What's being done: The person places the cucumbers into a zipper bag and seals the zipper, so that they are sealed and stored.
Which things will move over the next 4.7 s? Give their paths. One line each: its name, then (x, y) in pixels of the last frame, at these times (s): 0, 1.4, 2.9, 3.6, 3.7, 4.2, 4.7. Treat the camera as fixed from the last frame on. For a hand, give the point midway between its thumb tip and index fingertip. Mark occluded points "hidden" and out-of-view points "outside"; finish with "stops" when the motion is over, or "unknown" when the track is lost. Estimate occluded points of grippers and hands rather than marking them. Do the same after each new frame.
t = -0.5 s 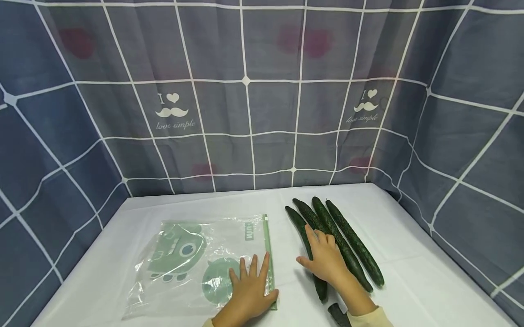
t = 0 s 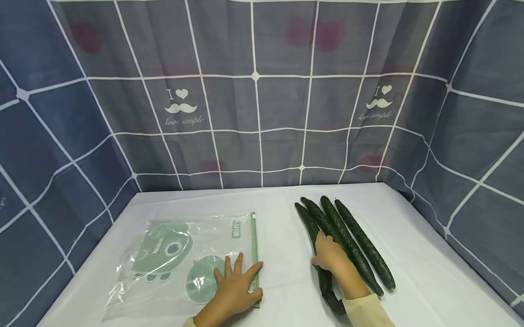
clear zipper bag with green print: (190, 263) (215, 241) (206, 238) (205, 239) (204, 239) (202, 237) (199, 233)
dark green cucumber: (318, 250) (315, 240) (312, 236) (306, 242) (305, 244) (300, 246) (299, 246)
left hand: (261, 281) (249, 284) (229, 269) (238, 270) (238, 269) (231, 266) (232, 267)
right hand: (316, 249) (314, 241) (310, 236) (307, 245) (304, 247) (302, 250) (302, 250)

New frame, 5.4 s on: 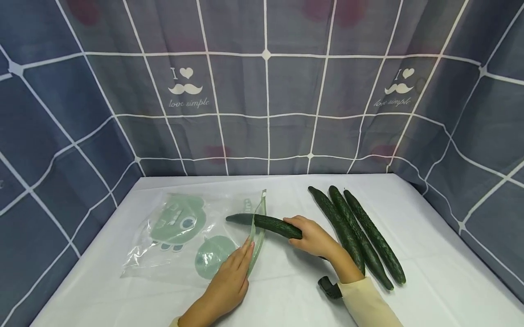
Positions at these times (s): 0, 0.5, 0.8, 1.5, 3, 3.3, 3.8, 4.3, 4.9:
clear zipper bag with green print: (198, 236) (197, 248) (198, 246) (199, 250) (194, 251) (195, 253) (195, 253) (195, 252) (190, 246)
dark green cucumber: (278, 226) (253, 225) (254, 225) (221, 225) (200, 220) stops
left hand: (248, 262) (252, 264) (252, 263) (254, 264) (253, 264) (253, 265) (252, 264) (250, 264) (240, 253)
right hand: (284, 231) (264, 230) (275, 238) (260, 240) (238, 231) (259, 239) (320, 234) (348, 246) (344, 249)

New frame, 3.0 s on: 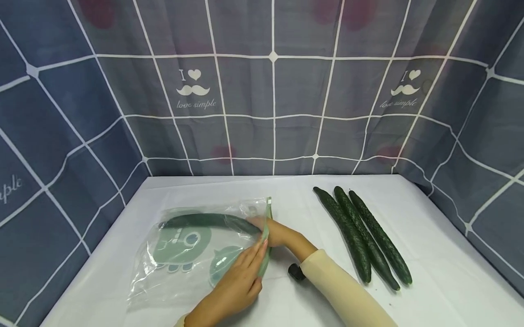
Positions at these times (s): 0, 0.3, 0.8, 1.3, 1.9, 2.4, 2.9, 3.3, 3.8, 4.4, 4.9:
dark green cucumber: (348, 231) (348, 231) (348, 231) (350, 230) (348, 231) (346, 231) (342, 227) (350, 218) (359, 211) (334, 231) (297, 234)
left hand: (261, 263) (261, 264) (260, 263) (258, 263) (248, 252) (256, 259) (256, 258) (254, 256) (255, 254) stops
right hand: (245, 230) (266, 239) (327, 234) (355, 246) (351, 249) (347, 245) (344, 238) (350, 223) (369, 224) (349, 241) (314, 243)

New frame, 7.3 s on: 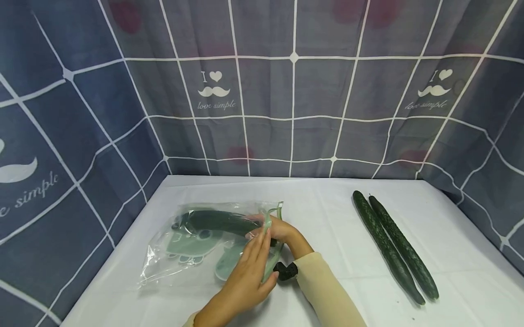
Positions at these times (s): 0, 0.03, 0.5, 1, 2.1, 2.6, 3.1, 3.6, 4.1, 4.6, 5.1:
dark green cucumber: (232, 223) (230, 224) (225, 230) stops
dark green cucumber: (386, 247) (386, 247) (386, 247) (386, 247) (386, 247) (395, 248) (379, 249) (368, 245) (369, 243) (368, 234) (375, 235)
right hand: (242, 229) (241, 230) (241, 236) (254, 244) (381, 262) (397, 265) (383, 262) (376, 261) (375, 255) (376, 246) (396, 249)

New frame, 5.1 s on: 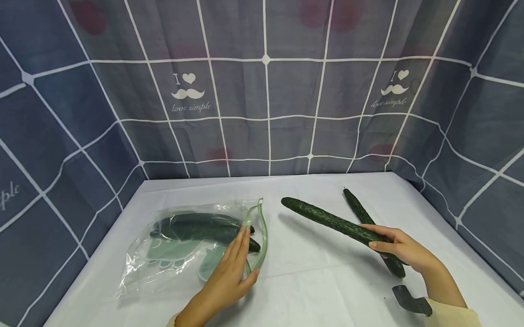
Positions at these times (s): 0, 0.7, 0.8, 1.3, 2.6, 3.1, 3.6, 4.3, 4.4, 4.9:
dark green cucumber: (340, 225) (316, 244) (302, 241) (254, 234) (198, 245) (201, 249) (204, 253) (208, 253) stops
right hand: (365, 237) (342, 248) (330, 246) (279, 236) (225, 246) unknown

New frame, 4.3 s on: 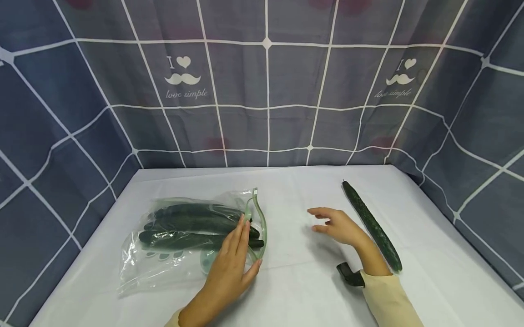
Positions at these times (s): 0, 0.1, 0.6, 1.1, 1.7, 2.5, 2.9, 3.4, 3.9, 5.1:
dark green cucumber: (373, 225) (373, 225) (375, 224) (341, 216) (327, 221) (328, 216) (288, 228) (247, 238) (195, 248) (192, 263)
right hand: (310, 221) (329, 215) (378, 233) (345, 224) (340, 228) (346, 222) (314, 231) (265, 239) (237, 243) (248, 250)

